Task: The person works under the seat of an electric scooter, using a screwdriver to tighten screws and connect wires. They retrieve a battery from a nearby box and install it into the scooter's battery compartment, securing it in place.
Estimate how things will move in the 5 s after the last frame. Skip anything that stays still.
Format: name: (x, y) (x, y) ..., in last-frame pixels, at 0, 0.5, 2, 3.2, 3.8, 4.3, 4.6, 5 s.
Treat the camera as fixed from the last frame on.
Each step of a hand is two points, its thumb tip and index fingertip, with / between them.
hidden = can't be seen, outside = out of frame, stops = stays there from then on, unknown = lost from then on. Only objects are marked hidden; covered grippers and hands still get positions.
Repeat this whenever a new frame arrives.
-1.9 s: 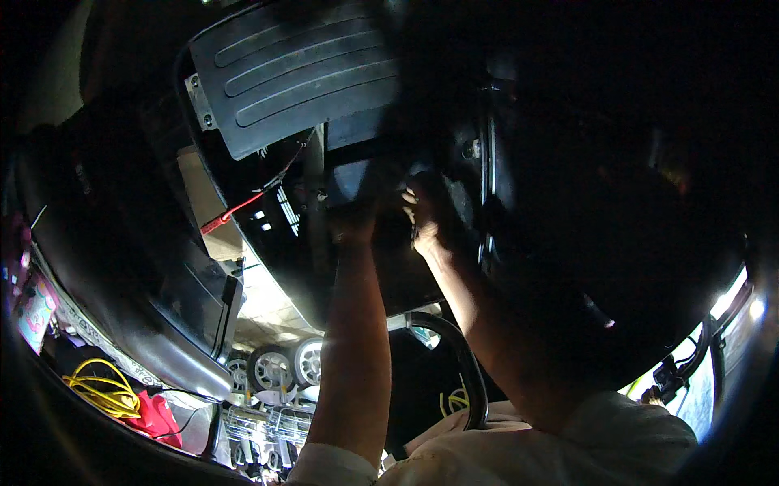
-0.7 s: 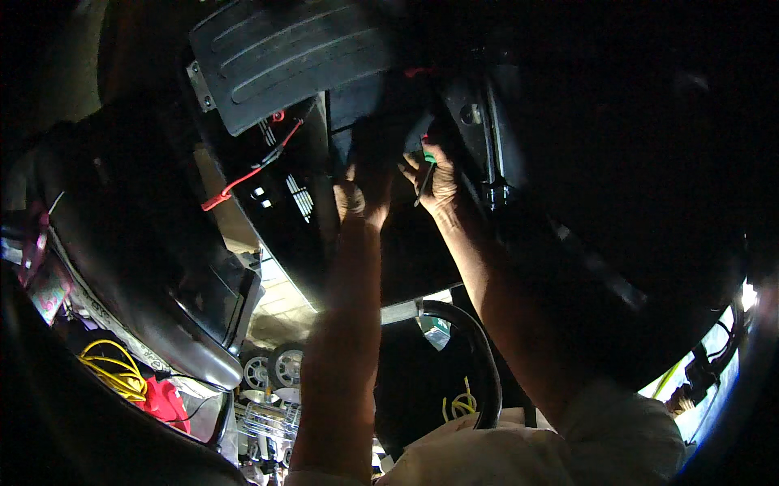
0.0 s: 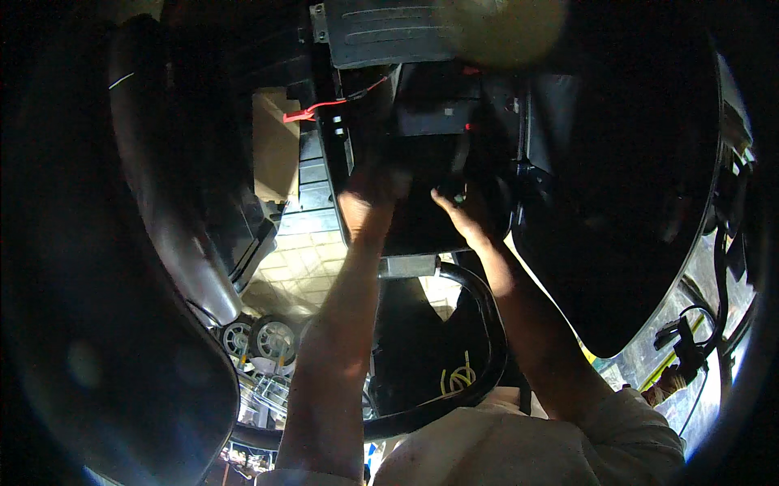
green-handled screwdriver: (459, 197) (468, 231) (441, 211) (443, 206) (452, 188) (470, 189) (479, 185) (507, 166)
left hand: (382, 172)/(378, 175) (306, 196)/(308, 200) (353, 73)/(338, 68) (417, 150)/(412, 134) (291, 379)/(283, 353) (313, 204)/(307, 202) (307, 183)/(301, 181) (345, 290)/(346, 286)
right hand: (432, 190)/(453, 173) (454, 238)/(478, 210) (436, 217)/(450, 201) (435, 215)/(452, 195) (443, 198)/(463, 176) (457, 201)/(469, 185) (473, 191)/(482, 175) (525, 169)/(513, 156)

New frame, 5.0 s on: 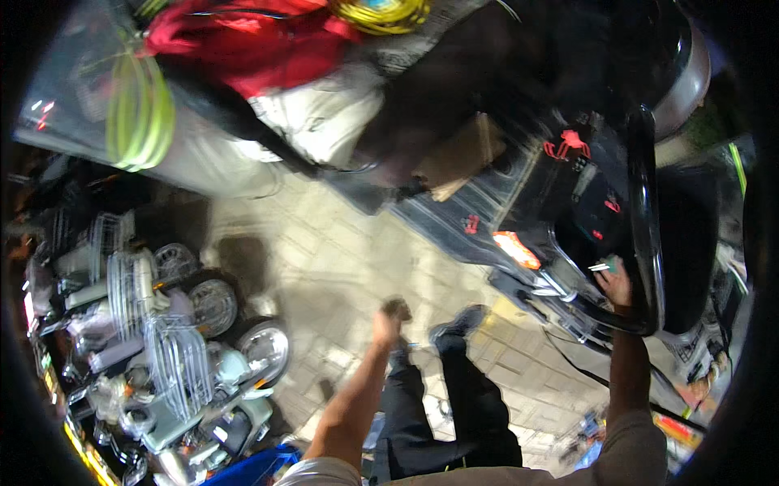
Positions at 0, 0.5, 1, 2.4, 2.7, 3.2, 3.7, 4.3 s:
green-handled screwdriver: (607, 265) (648, 391) hidden hidden outside (704, 290) (595, 253) (571, 235)
left hand: (400, 306)/(403, 303) (369, 428)/(382, 418) outside outside outside (695, 240)/(679, 250) (552, 197)/(557, 203) (540, 201)/(546, 203)
right hand: (619, 268)/(613, 260) (658, 403)/(668, 371) unknown

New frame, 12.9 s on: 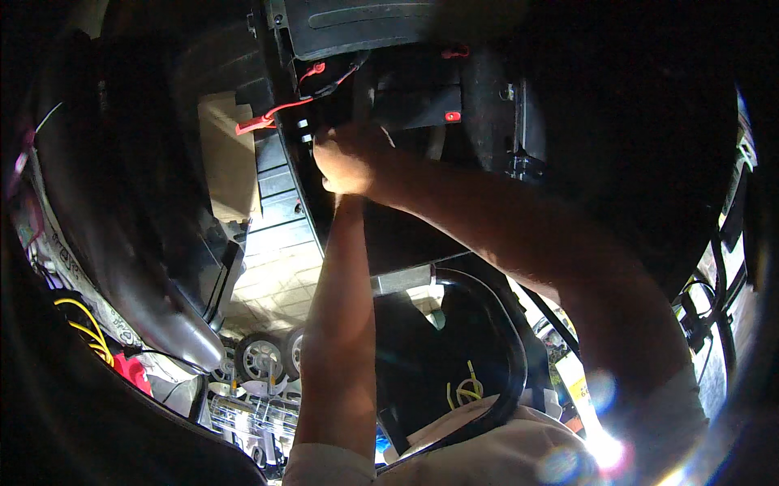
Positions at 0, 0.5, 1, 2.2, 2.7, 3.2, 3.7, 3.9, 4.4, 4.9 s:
green-handled screwdriver: hidden (322, 159) (323, 150) (430, 219) (420, 224) stops
right hand: (329, 171)/(332, 153) (323, 172)/(330, 147) (317, 167)/(333, 145) (415, 226)/(436, 201) (412, 231)/(427, 210) stops

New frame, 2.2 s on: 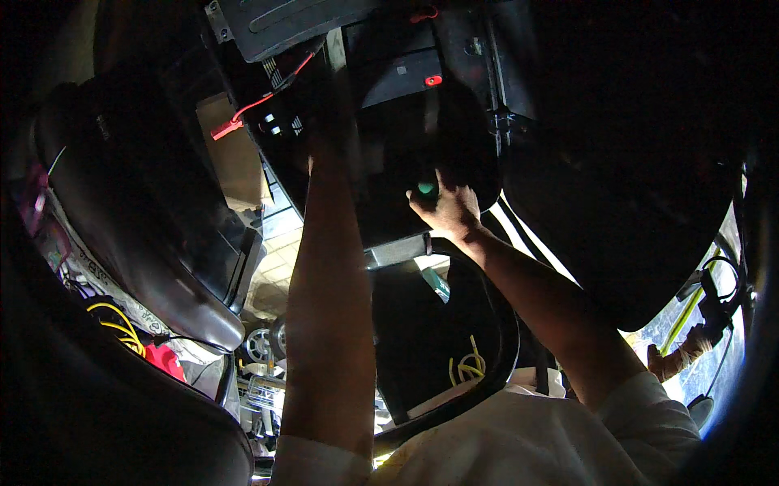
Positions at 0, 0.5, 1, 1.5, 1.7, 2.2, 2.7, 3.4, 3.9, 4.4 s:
green-handled screwdriver: (425, 188) (415, 195) (414, 193) (414, 194) (414, 194) (413, 192) (410, 193) (410, 196) stops
left hand: (333, 107)/(321, 116) (336, 106)/(318, 113) (346, 118)/(325, 121) (317, 124)/(305, 128) (321, 129)/(311, 134) (347, 139)/(326, 134) (360, 136)/(347, 131) (439, 131)/(431, 118) (418, 133)/(406, 116) (419, 139)/(403, 120)
right hand: (409, 197)/(429, 169) (407, 202)/(422, 180) (408, 203)/(422, 178) (408, 203)/(423, 176) (407, 204)/(422, 179) (406, 205)/(422, 177) (403, 203)/(419, 178) (403, 198)/(411, 197) (404, 205)/(419, 183) (401, 212)/(416, 182)

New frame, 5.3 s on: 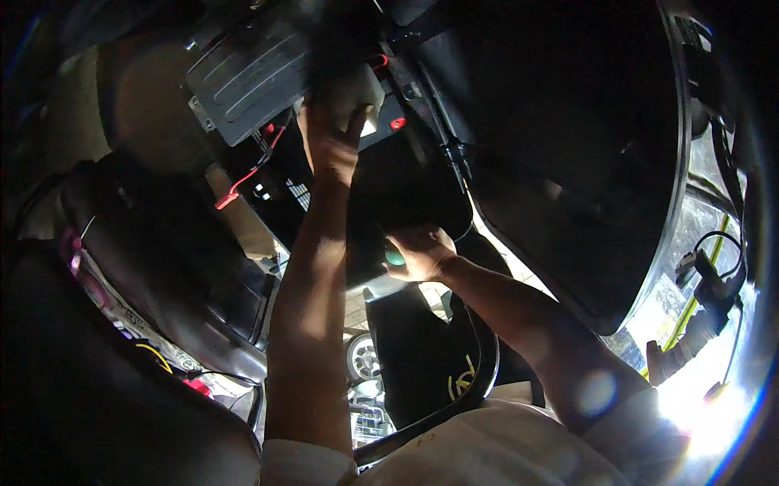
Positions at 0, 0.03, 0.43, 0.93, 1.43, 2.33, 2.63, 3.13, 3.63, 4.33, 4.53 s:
green-handled screwdriver: (393, 254) (393, 253) (389, 252) (387, 233) (529, 330) (519, 362) (561, 358) (653, 281) (665, 235) (645, 272) (641, 276)
left hand: (370, 117)/(336, 90) (380, 117)/(351, 88) (334, 134)/(336, 109) (388, 337)/(365, 328) (428, 393)/(422, 376) (404, 273)/(376, 258) (565, 245)/(556, 224) (659, 278)/(653, 279) (671, 227)/(667, 231) (645, 267)/(643, 266) (641, 269)/(639, 269)
right hand: (389, 266)/(392, 241) (389, 265)/(392, 241) (385, 263)/(392, 241) (382, 248)/(393, 222) (522, 332)/(518, 321) (517, 364)/(516, 360) (564, 358)/(559, 356) (652, 314)/(654, 310) (649, 302)/(644, 300) (629, 258)/(627, 262) (627, 256)/(627, 264)

